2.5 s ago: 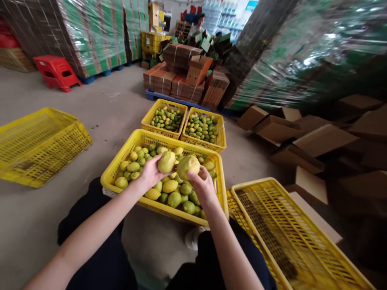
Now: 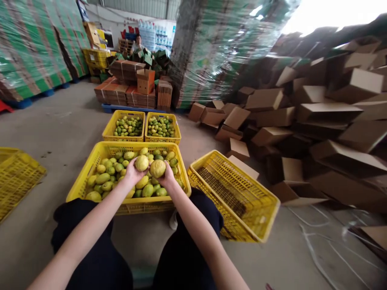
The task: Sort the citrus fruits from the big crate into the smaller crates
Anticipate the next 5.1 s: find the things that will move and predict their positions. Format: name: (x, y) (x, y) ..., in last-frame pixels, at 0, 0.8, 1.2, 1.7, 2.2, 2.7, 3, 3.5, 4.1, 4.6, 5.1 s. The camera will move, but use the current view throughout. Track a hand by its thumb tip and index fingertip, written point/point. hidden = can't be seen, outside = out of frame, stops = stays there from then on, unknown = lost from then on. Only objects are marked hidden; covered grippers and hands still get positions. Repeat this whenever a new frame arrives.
small yellow lemon: (142, 163) (138, 162) (136, 165) (140, 163) (137, 163) (134, 171) (129, 165) (131, 165) (133, 168) (127, 169) (126, 171)
large ridged green-yellow lemon: (158, 168) (156, 163) (156, 163) (154, 164) (153, 162) (152, 167) (159, 160) (155, 163) (155, 164) (148, 167) (151, 168)
left hand: (139, 158)/(146, 155) (134, 158)/(142, 156) (132, 159)/(139, 158) (145, 171)/(140, 155) (144, 172)/(140, 158) (128, 164)/(134, 162) (124, 157)/(131, 157) (128, 156)/(133, 155) (129, 160)/(134, 158) (125, 165)/(129, 158) (125, 161)/(129, 162)
right hand: (163, 158)/(157, 160) (159, 156)/(155, 157) (158, 156)/(152, 158) (149, 171)/(155, 156) (150, 170)/(156, 159) (156, 157)/(151, 159) (164, 149)/(159, 152) (162, 152)/(157, 155) (158, 157)/(156, 156) (153, 158)/(145, 159) (156, 159)/(153, 160)

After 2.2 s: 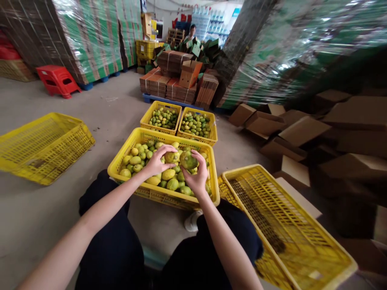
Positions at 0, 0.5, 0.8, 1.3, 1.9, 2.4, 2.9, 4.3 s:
small yellow lemon: (172, 157) (164, 163) (162, 156) (163, 157) (163, 160) (158, 159) (158, 161) (160, 162)
large ridged green-yellow lemon: (188, 160) (183, 164) (192, 159) (187, 161) (186, 161) (178, 163) (181, 165) (181, 165)
left hand: (177, 168)/(176, 153) (160, 155)/(166, 155) (158, 148)/(164, 149) (162, 147)/(167, 148) (162, 152)/(167, 151) (157, 155)/(162, 150) stops
right hand: (182, 167)/(192, 158) (189, 156)/(184, 157) (200, 149)/(194, 151) (197, 152)/(191, 154) (191, 155)/(189, 155) (185, 156)/(177, 154) (188, 157)/(185, 157) (187, 158)/(183, 158)

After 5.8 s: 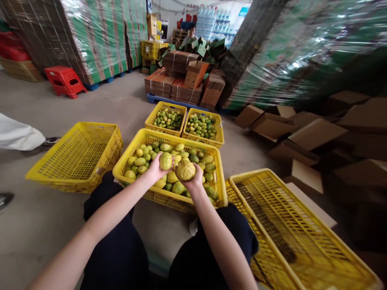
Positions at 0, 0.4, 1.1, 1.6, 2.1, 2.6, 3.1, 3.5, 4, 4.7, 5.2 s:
small yellow lemon: (166, 161) (167, 166) (167, 166) (168, 162) (168, 156) (164, 160) (139, 163) (142, 168) (153, 165) (169, 163) (162, 161)
large ridged green-yellow lemon: (186, 170) (188, 170) (187, 170) (185, 167) (189, 162) (192, 160) (199, 162) (196, 185) (179, 178) (184, 170) (184, 168)
left hand: (162, 153)/(170, 154) (169, 154)/(176, 155) (171, 153)/(175, 156) (165, 155)/(170, 152) (165, 148)/(173, 152) (159, 154)/(169, 159) (141, 156)/(146, 154) (145, 157)/(150, 156) (154, 154)/(156, 155) (165, 154)/(173, 153) (159, 153)/(167, 152)
right hand: (192, 162)/(186, 160) (192, 158)/(187, 158) (194, 156)/(186, 158) (188, 160)/(188, 158) (196, 159)/(190, 154) (200, 153)/(184, 158) (205, 158)/(200, 154) (204, 166)/(194, 169) (184, 163)/(181, 165) (188, 161)/(184, 160) (187, 162)/(183, 160)

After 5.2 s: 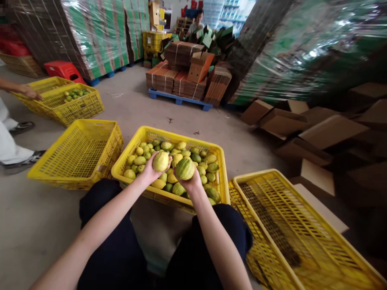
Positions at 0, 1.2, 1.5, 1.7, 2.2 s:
small yellow lemon: (161, 161) (160, 167) (164, 171) (166, 166) (182, 121)
large ridged green-yellow lemon: (185, 168) (199, 173) (231, 188) (273, 204) (250, 186)
left hand: (158, 152)/(167, 152) (160, 155)/(167, 156) (166, 162)/(169, 163) (168, 160)/(171, 161) (194, 127)/(193, 126)
right hand: (188, 162)/(184, 161) (207, 160)/(197, 161) (239, 180)/(228, 174) (288, 198)/(264, 186) (260, 179)/(248, 175)

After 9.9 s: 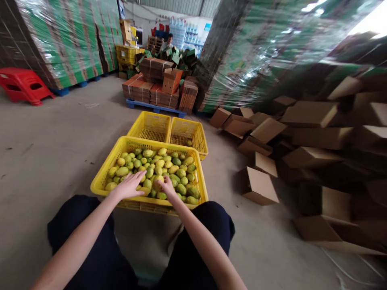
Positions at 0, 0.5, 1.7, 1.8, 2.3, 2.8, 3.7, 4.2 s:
large bumpy yellow lemon: (158, 184) (156, 190) (146, 152) (149, 155) (154, 175) (159, 184) (161, 180) (163, 174)
smooth light green lemon: hidden hidden (170, 168) (171, 167) (182, 207) (177, 190) (175, 177) (177, 172)
left hand: (144, 192)/(148, 174) (157, 206)/(163, 179) (151, 152)/(147, 153) (152, 154)/(150, 155) (155, 172)/(156, 172) (163, 199)/(163, 179) (162, 173)/(162, 171) (166, 181)/(163, 165)
right hand: (156, 180)/(160, 179) (158, 179)/(152, 187) (165, 169)/(169, 169) (167, 168)/(170, 167) (182, 207)/(178, 198) (168, 197)/(177, 181) (175, 170)/(174, 171) (173, 175)/(179, 165)

